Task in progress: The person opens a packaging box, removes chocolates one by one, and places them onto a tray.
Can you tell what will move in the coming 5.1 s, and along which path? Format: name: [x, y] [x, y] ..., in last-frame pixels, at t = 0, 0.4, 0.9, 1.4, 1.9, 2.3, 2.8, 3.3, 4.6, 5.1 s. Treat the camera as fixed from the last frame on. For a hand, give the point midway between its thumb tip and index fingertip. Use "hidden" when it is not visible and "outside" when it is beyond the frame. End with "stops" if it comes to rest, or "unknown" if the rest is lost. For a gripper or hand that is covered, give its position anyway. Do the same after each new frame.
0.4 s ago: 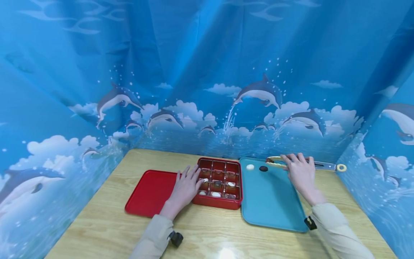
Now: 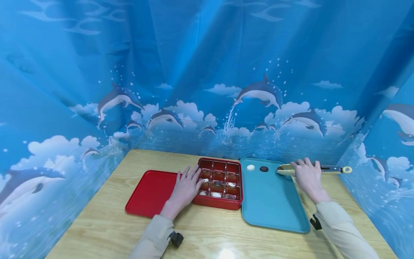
cream-tipped metal tongs: [314, 170] [313, 172] [311, 169] [296, 165] [265, 159] [240, 154] [221, 152] [213, 155] [217, 155] [212, 154]
right hand: [291, 168] [291, 170] [289, 164] [274, 159] [243, 159] [221, 162] [208, 163] [204, 170] stops

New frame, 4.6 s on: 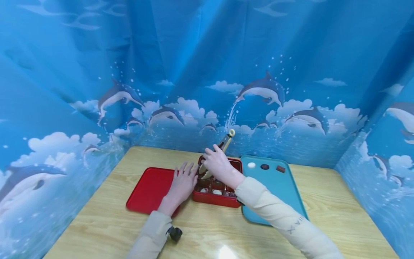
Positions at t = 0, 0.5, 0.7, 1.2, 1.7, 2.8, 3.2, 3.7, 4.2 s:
cream-tipped metal tongs: [218, 153] [213, 152] [213, 152] [212, 152] [219, 153] [215, 151] [212, 158] [214, 158] [226, 156]

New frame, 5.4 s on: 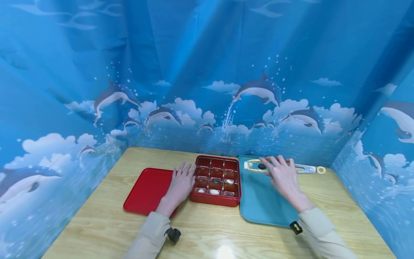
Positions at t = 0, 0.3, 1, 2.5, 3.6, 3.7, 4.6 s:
cream-tipped metal tongs: [286, 168] [286, 170] [285, 174] [236, 151] [234, 155] [237, 157] [261, 165]
white heart-shaped chocolate: [250, 165] [251, 173] stops
dark round chocolate: [215, 180] [215, 180] [215, 180] [215, 180] [213, 176] [214, 174] [224, 167]
right hand: [263, 164] [265, 170] [262, 172] [222, 163] [220, 166] [221, 166] [241, 164]

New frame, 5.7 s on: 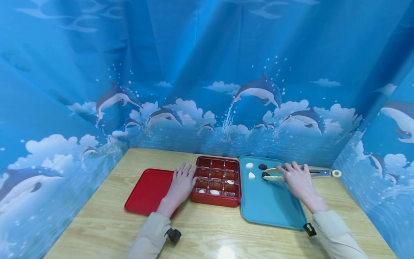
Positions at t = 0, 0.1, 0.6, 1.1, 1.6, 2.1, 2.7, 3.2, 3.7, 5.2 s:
cream-tipped metal tongs: [302, 174] [301, 174] [302, 179] [298, 179] [286, 174] [271, 166] [262, 163] [252, 159] [248, 161] [289, 177]
white square chocolate: [230, 182] [230, 182] [230, 182] [230, 182] [230, 182] [230, 182] [230, 182] [230, 182] [230, 181] [248, 165]
right hand: [280, 173] [279, 173] [279, 174] [275, 170] [262, 170] [248, 166] [242, 169] [239, 169] [237, 175] [268, 169]

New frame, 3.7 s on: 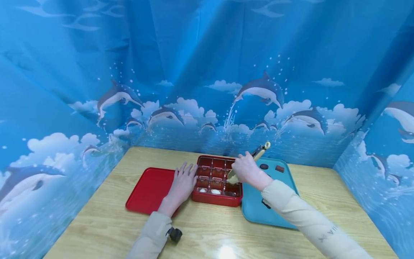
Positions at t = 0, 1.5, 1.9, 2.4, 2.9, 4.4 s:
cream-tipped metal tongs: [249, 161] [291, 177] [317, 182] [325, 191] [324, 193] [262, 169]
white square chocolate: [231, 181] [249, 165] [274, 165] [282, 176] [282, 179] [282, 180]
right hand: [238, 175] [269, 169] [294, 171] [301, 181] [301, 184] [240, 168]

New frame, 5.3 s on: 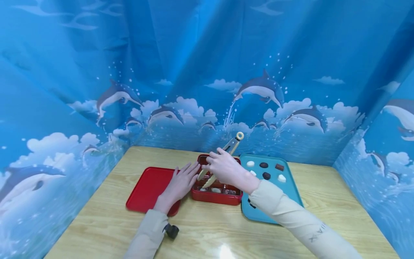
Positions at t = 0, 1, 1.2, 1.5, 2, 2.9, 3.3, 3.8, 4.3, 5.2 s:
cream-tipped metal tongs: [222, 158] [216, 162] [222, 162] [235, 166] [260, 171] [294, 183] [293, 185] [293, 184] [281, 174] [247, 164]
white round chocolate: [202, 189] [202, 188] [201, 185] [204, 182] [223, 173] [255, 184] [254, 186] [254, 190] [254, 190] hidden
right hand: [207, 173] [203, 175] [208, 175] [217, 174] [241, 170] [272, 181] [271, 183] [270, 182] [258, 173] [228, 173]

